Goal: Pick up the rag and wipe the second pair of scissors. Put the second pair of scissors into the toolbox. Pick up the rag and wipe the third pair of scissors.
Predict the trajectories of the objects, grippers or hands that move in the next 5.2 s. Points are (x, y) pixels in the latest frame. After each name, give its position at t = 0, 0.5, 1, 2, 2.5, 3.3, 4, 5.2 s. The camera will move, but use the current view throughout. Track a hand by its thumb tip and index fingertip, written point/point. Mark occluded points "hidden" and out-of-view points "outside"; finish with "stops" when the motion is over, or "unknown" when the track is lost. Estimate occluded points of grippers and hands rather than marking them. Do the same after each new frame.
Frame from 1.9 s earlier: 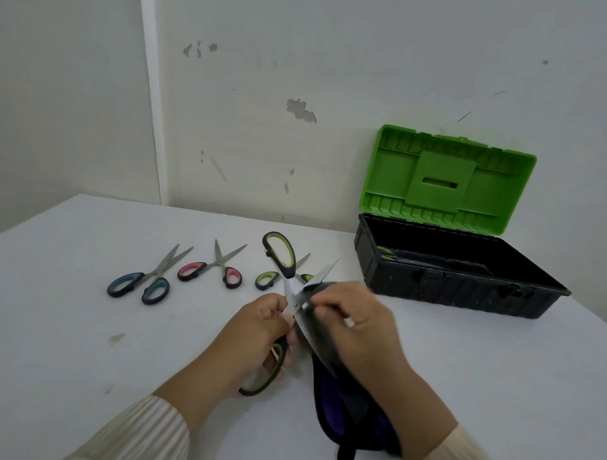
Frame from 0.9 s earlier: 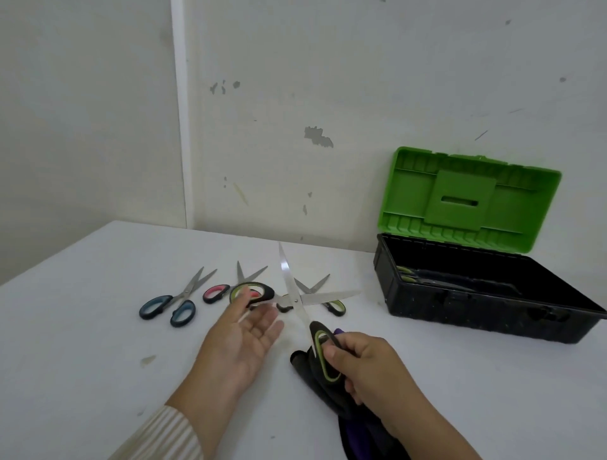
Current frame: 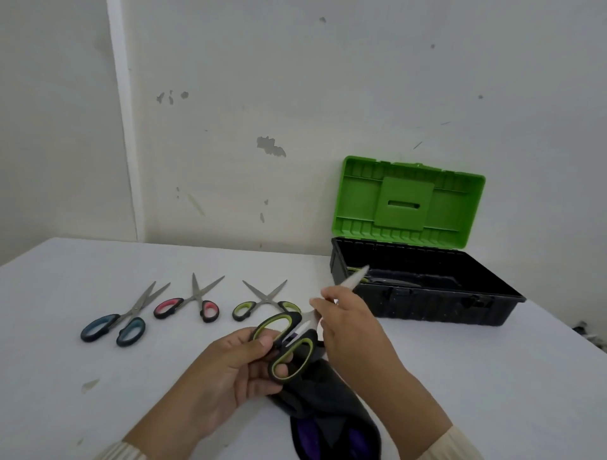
large green-and-black scissors: (311, 318) (393, 266) (379, 277) (371, 278) stops
small green-and-black scissors: (267, 300) (267, 300) (267, 300) (272, 302) (226, 296) (269, 343) (275, 348) (278, 348)
gray and purple rag: (327, 408) (327, 408) (327, 408) (298, 400) (311, 374) (305, 411) (321, 394) (320, 405)
left hand: (275, 341)/(286, 338) (369, 332)/(360, 315) (365, 341)/(357, 318) (262, 304)/(254, 302) (226, 305)/(223, 312) (271, 345)/(265, 362) (275, 347)/(264, 364) (275, 345)/(261, 365)
right hand: (325, 319)/(309, 292) (406, 270)/(399, 270) (393, 286)/(393, 288) (283, 345)/(284, 343) (314, 318)/(304, 315) (278, 330)/(273, 324) (316, 307)/(310, 303) (303, 317)/(298, 316)

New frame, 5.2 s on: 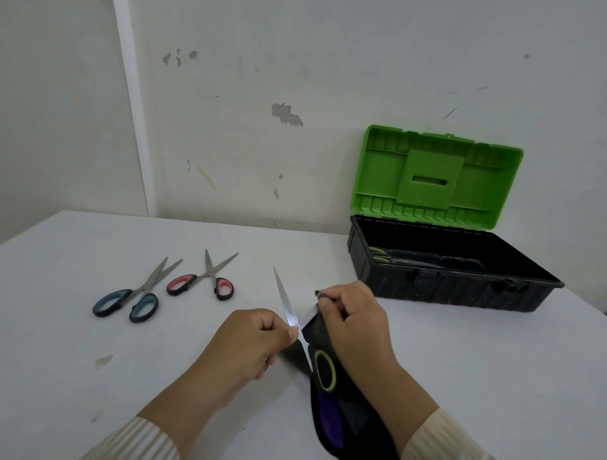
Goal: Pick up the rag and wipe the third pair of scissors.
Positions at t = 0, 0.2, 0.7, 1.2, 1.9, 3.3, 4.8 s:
small green-and-black scissors: (298, 329) (299, 330) (283, 310) (294, 290) (273, 308) (288, 320) (275, 301)
gray and purple rag: (345, 391) (347, 390) (344, 391) (336, 383) (351, 363) (360, 361) (347, 384)
left hand: (295, 326)/(280, 347) (295, 326)/(280, 347) (281, 312)/(278, 328) (279, 308)/(289, 303) (268, 308)/(271, 317) (285, 321)/(281, 333) (274, 302)/(273, 317)
right hand: (324, 297)/(319, 296) (329, 292)/(324, 291) (305, 316)/(306, 330) (306, 304)/(309, 324) (350, 294)/(352, 282) (366, 285)/(358, 279) (312, 309)/(313, 324)

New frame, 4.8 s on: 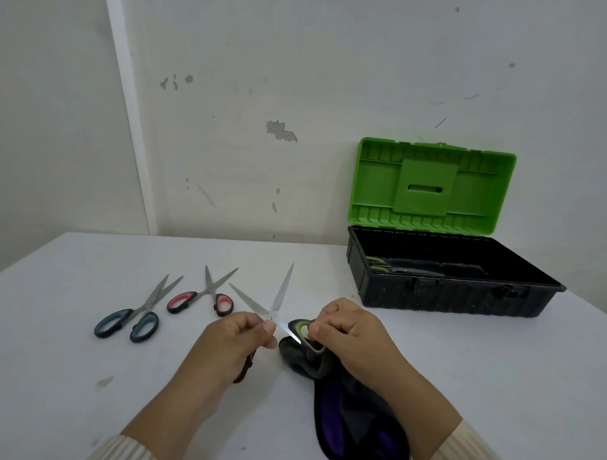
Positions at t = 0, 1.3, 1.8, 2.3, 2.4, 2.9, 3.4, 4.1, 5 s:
small green-and-black scissors: (272, 317) (289, 346) (277, 330) (272, 314) (265, 314) (283, 337) (285, 341) (287, 339) (259, 318)
gray and purple rag: (346, 398) (335, 407) (346, 407) (336, 412) (341, 398) (334, 408) (337, 408) (338, 404) (350, 390)
left hand: (271, 317)/(271, 332) (289, 347)/(277, 366) (273, 332)/(272, 350) (264, 314)/(288, 318) (259, 313)/(279, 320) (279, 340)/(287, 360) (279, 340)/(284, 361) (278, 336)/(281, 358) (255, 317)/(263, 334)
right hand: (309, 323)/(311, 339) (299, 334)/(291, 335) (299, 341)/(307, 357) (289, 335)/(299, 356) (305, 324)/(314, 341) (296, 342)/(286, 342) (296, 343)/(286, 344) (304, 329)/(298, 330) (340, 315)/(335, 321)

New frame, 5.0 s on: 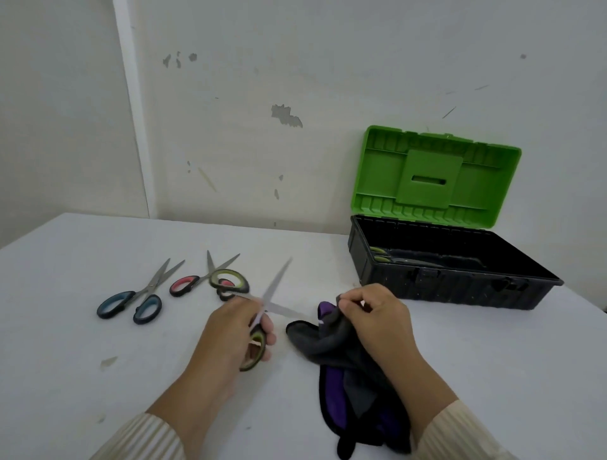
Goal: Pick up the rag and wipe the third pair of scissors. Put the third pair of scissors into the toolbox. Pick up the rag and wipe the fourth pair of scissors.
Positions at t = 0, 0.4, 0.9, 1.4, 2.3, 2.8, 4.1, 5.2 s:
small green-and-black scissors: (264, 303) (268, 294) (308, 283) (306, 289) (472, 302) (461, 241) (464, 263) (464, 263)
red-and-black scissors: (211, 273) (211, 273) (211, 273) (211, 273) (211, 273) (211, 273) (211, 273) (269, 288)
gray and purple rag: (353, 375) (348, 366) (348, 366) (348, 366) (348, 366) (348, 366) (347, 387) (331, 362)
left hand: (260, 302)/(268, 318) (258, 288)/(279, 288) (281, 313)/(291, 305) (291, 319)/(303, 316) (443, 364)/(431, 331) (435, 319)/(424, 297) (242, 281)/(248, 257) (270, 302)/(273, 299)
right hand: (344, 302)/(339, 308) (267, 328)/(270, 346) (318, 310)/(318, 325) (310, 313)/(307, 331) (468, 308)/(480, 324) (470, 243)/(468, 249) (283, 337)/(291, 317) (309, 298)/(310, 318)

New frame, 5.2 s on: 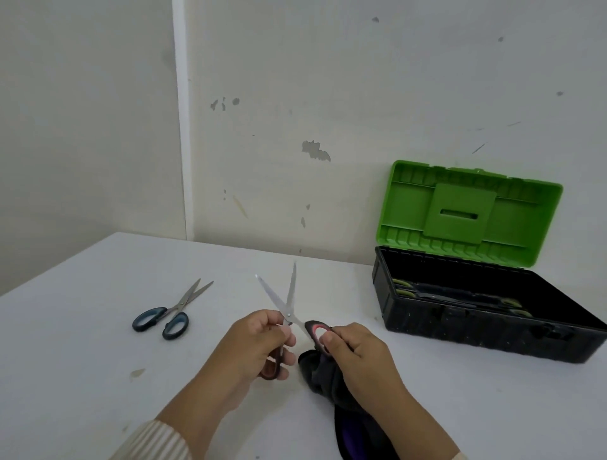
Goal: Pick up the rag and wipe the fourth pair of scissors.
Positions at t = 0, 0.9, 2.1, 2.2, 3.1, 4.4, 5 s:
red-and-black scissors: (288, 315) (316, 352) (304, 339) (303, 335) (310, 342) (317, 343) (319, 343)
gray and purple rag: (343, 398) (353, 419) (366, 414) (367, 413) (363, 399) (357, 426) (369, 396)
left hand: (287, 329)/(291, 327) (310, 348)/(300, 368) (297, 339)/(296, 355) (294, 336)/(297, 343) (307, 343)/(310, 365) (308, 353)/(314, 374) (313, 346)/(315, 370)
right hand: (326, 328)/(326, 350) (328, 334)/(320, 333) (328, 349)/(328, 360) (327, 347)/(326, 360) (347, 327)/(334, 315) (324, 338)/(318, 346) (384, 317)/(375, 311)

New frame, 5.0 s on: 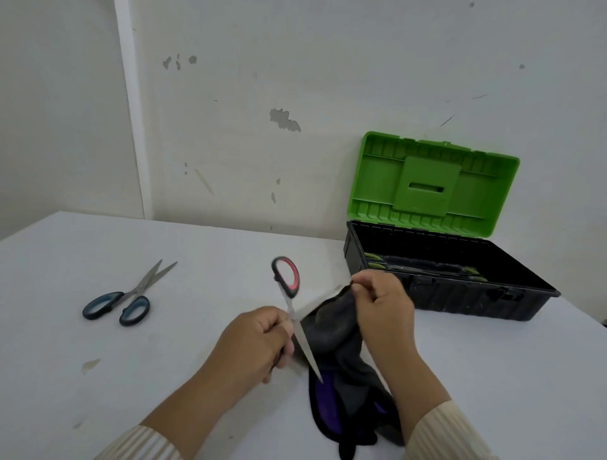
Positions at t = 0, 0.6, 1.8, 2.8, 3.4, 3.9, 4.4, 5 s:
red-and-black scissors: (293, 318) (285, 312) (295, 328) (290, 329) (281, 301) (262, 303) (290, 324) (287, 318)
gray and purple rag: (343, 365) (343, 382) (337, 385) (347, 376) (343, 390) (347, 368) (332, 388) (350, 363)
left hand: (286, 321)/(289, 345) (284, 320)/(279, 317) (292, 323)/(280, 345) (287, 323)/(275, 343) (267, 300)/(272, 307) (259, 302)/(265, 306) (279, 326)/(289, 333) (279, 321)/(285, 327)
right hand: (357, 289)/(349, 283) (310, 320)/(314, 334) (321, 300)/(305, 299) (342, 299)/(327, 295) (297, 319)/(306, 333) (349, 305)/(347, 297) (304, 302)/(291, 301) (369, 282)/(364, 274)

